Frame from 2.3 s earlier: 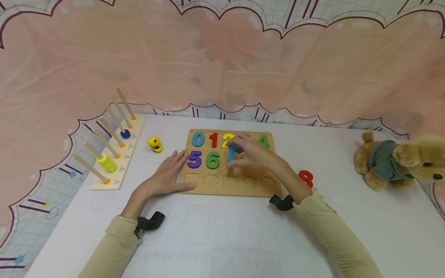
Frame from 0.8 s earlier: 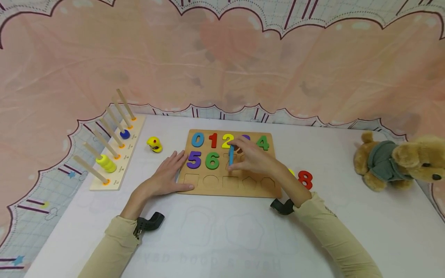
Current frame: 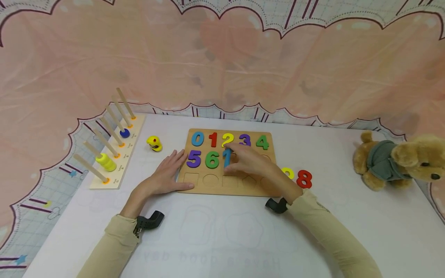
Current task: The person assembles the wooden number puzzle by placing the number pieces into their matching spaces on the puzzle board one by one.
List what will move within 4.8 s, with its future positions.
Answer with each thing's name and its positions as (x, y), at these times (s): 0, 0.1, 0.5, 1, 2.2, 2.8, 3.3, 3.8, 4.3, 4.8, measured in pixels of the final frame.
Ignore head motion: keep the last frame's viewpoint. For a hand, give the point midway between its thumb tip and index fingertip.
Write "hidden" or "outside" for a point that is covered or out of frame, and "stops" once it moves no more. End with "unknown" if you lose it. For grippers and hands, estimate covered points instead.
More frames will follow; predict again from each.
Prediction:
red number 8 piece: (305, 179) (305, 179) (305, 179) (305, 179) (305, 179) (305, 179) (305, 179) (304, 179) (289, 165) (257, 160)
right hand: (219, 158) (219, 158) (220, 160) (221, 161) (248, 160) (292, 176) (298, 180) (297, 180) (282, 166) (249, 160)

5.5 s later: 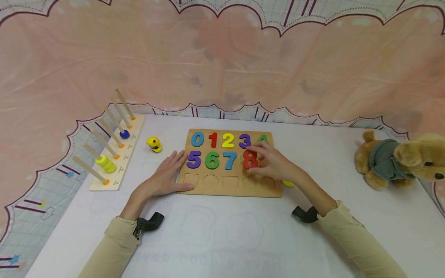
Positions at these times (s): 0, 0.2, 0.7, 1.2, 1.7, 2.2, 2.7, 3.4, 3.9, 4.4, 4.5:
right hand: (242, 160) (244, 158) (242, 157) (240, 160) (238, 162) (238, 162) (255, 153) (277, 164) (281, 176) stops

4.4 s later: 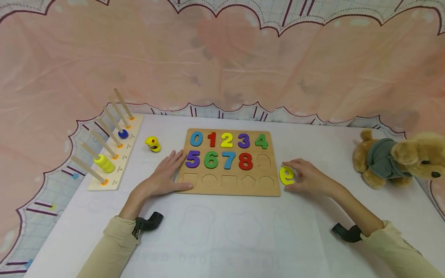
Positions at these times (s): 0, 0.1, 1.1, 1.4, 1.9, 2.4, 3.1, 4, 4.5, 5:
yellow number 9 piece: (286, 175) (287, 175) (288, 175) (284, 167) (270, 160) (268, 159) (268, 159) (266, 162) stops
right hand: (278, 176) (278, 177) (279, 176) (276, 170) (262, 162) (260, 160) (260, 162) stops

